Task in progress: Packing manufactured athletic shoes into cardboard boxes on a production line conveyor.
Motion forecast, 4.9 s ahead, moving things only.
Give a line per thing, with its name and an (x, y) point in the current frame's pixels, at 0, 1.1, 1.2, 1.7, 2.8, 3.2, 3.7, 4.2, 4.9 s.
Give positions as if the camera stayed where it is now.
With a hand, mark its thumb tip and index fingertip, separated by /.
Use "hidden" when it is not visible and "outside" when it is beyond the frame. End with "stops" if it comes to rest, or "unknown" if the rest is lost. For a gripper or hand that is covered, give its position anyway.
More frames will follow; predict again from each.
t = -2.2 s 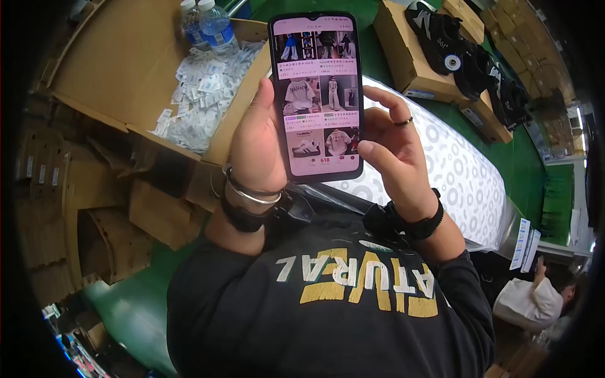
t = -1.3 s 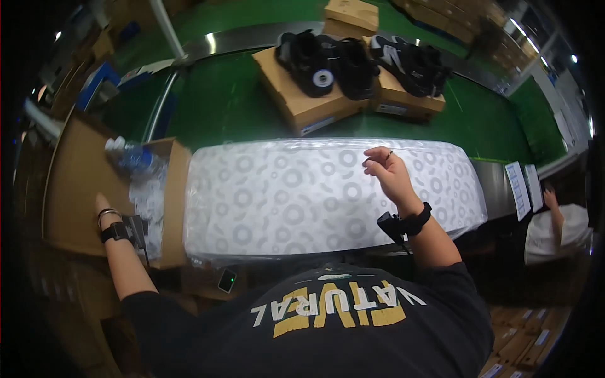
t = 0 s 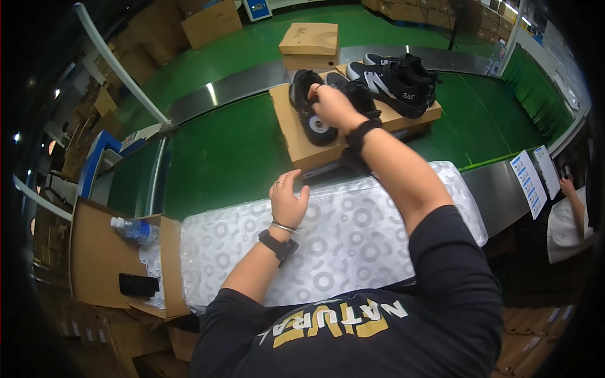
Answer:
black and silver sneaker: (312, 109) (313, 238) (313, 237) hidden hidden hidden hidden hidden hidden
black and silver sneaker: (357, 97) (357, 97) (357, 97) (357, 97) (389, 234) (388, 218) (365, 238) (365, 238) hidden
patterned white wrapping sheet: (331, 241) (331, 241) (278, 256) (361, 218) (345, 245) (340, 245) (330, 246) (330, 242) (323, 245)
left hand: (309, 193)/(297, 170) (218, 276)/(197, 275) (215, 274)/(198, 271) (329, 252)/(330, 221) (329, 250)/(334, 224) (328, 253)/(333, 223) (326, 248)/(328, 222) (326, 242)/(327, 219) (284, 200)/(280, 185)
right hand: (317, 106)/(312, 98) (311, 196)/(314, 186) (315, 199)/(321, 186) (402, 202)/(403, 183) (422, 270)/(440, 249) (387, 266)/(392, 255) (457, 225)/(464, 220) (458, 217)/(459, 220) (363, 251)/(358, 234)

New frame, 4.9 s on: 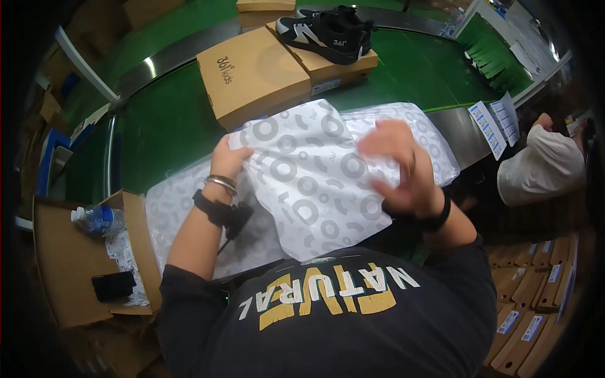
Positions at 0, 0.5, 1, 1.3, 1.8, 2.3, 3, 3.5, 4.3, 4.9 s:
black and silver sneaker: (323, 38) (323, 38) (323, 38) (323, 38) (323, 38) (323, 38) (323, 38) (323, 38) (276, 30) (269, 37)
brown 361 kids shoebox: (253, 77) (246, 64) (211, 95) (211, 95) (211, 95) (211, 95) (211, 95) (208, 88) (178, 111) (164, 96)
patterned white wrapping sheet: (312, 180) (311, 175) (311, 175) (295, 171) (204, 74) (215, 86) (215, 86) (215, 86) hidden hidden
left hand: (256, 144)/(249, 129) (219, 86)/(220, 89) (273, 167)/(254, 128) (281, 209)/(255, 175) (182, 93)/(177, 91) (89, 199)/(83, 193) (98, 140)/(93, 131) (250, 84)/(226, 64) (161, 170)/(144, 142) (212, 129)/(193, 100)
right hand: (366, 172)/(362, 152) (267, 94)/(265, 56) (359, 83)/(368, 61) (349, 196)/(338, 168) (232, 83)/(237, 74) (307, 174)/(300, 146) (312, 173)/(306, 143) (308, 173)/(299, 146) (309, 57)/(314, 42) (304, 45)/(301, 30)

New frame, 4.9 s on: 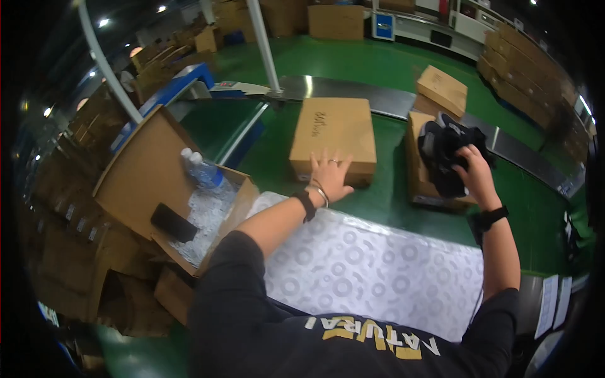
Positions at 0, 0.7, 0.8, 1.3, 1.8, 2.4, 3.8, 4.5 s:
black and silver sneaker: (444, 159) (430, 309) (439, 334) (403, 283) (381, 275) hidden hidden hidden
black and silver sneaker: (470, 140) (470, 140) (470, 140) (470, 140) (470, 140) (470, 140) (470, 140) (469, 188)
patterned white wrapping sheet: (364, 269) (364, 269) (364, 269) (364, 269) (346, 267) (410, 267) (403, 291) (406, 291)
left hand: (350, 189)/(349, 155) (374, 270)/(374, 264) (368, 275)/(370, 272) (360, 263)/(367, 241) (267, 258)/(246, 246) (420, 299)/(434, 274) (408, 271)/(416, 251) (410, 269)/(415, 250)
right hand: (457, 168)/(461, 155) (510, 242)/(502, 196) (450, 256)/(451, 220) (429, 229)/(437, 194) (406, 226)/(409, 221) (463, 261)/(462, 264) (456, 266)/(461, 265) (483, 193)/(484, 181)

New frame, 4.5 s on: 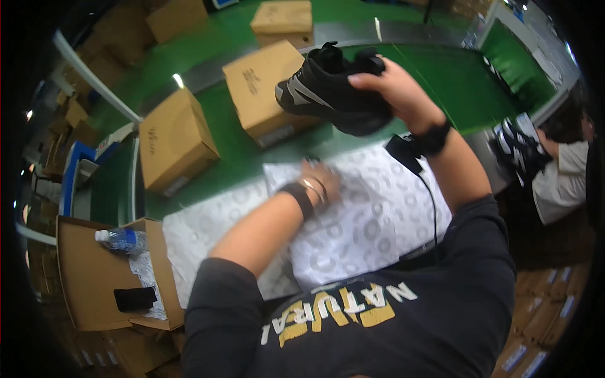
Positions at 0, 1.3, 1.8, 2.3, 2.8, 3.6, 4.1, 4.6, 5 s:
black and silver sneaker: (336, 92) (346, 221) hidden hidden hidden hidden hidden hidden hidden
brown 361 kids shoebox: (269, 92) (269, 92) (271, 96) (291, 82) (304, 102) (279, 116) stops
patterned white wrapping sheet: (354, 217) (341, 221) (341, 219) (343, 214) (343, 214) (329, 213) (284, 94) (275, 104) (275, 104)
left hand: (336, 200)/(332, 179) (321, 194)/(298, 163) (246, 129)/(228, 131) (257, 103)/(262, 111) (308, 144)/(282, 124) (289, 233)/(264, 205) (241, 90)/(241, 77) (144, 179)/(144, 179) (156, 258)/(155, 258)
right hand: (349, 89)/(346, 76) (378, 234)/(381, 228) (352, 242)/(335, 201) (348, 109)/(343, 72) (399, 106)/(395, 106) (380, 221)/(379, 184) (330, 101)/(321, 89) (334, 195)/(325, 172) (345, 200)/(340, 176)

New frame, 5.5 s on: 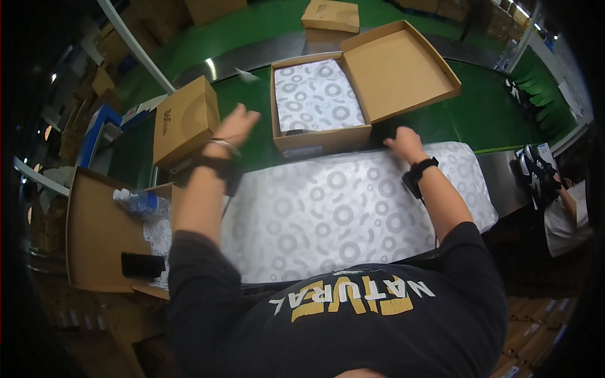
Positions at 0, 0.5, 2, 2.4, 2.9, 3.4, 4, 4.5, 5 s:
brown 361 kids shoebox: (319, 107) (308, 102) (315, 105) (205, 116) (104, 180) (104, 180) hidden hidden hidden
left hand: (243, 115)/(229, 107) (274, 117)/(254, 103) (341, 123)/(338, 108) (237, 111)/(235, 107) (262, 130)/(252, 120) (322, 186)/(310, 162) (291, 210)/(259, 199) (252, 245)/(229, 253) (242, 246)/(216, 255)
right hand: (381, 143)/(388, 134) (346, 150)/(342, 119) (409, 227)/(419, 208) (413, 226)/(423, 208) (413, 227)/(421, 210) (418, 226)/(424, 212) (466, 198)/(472, 180) (468, 197)/(474, 181) (472, 196)/(476, 181)

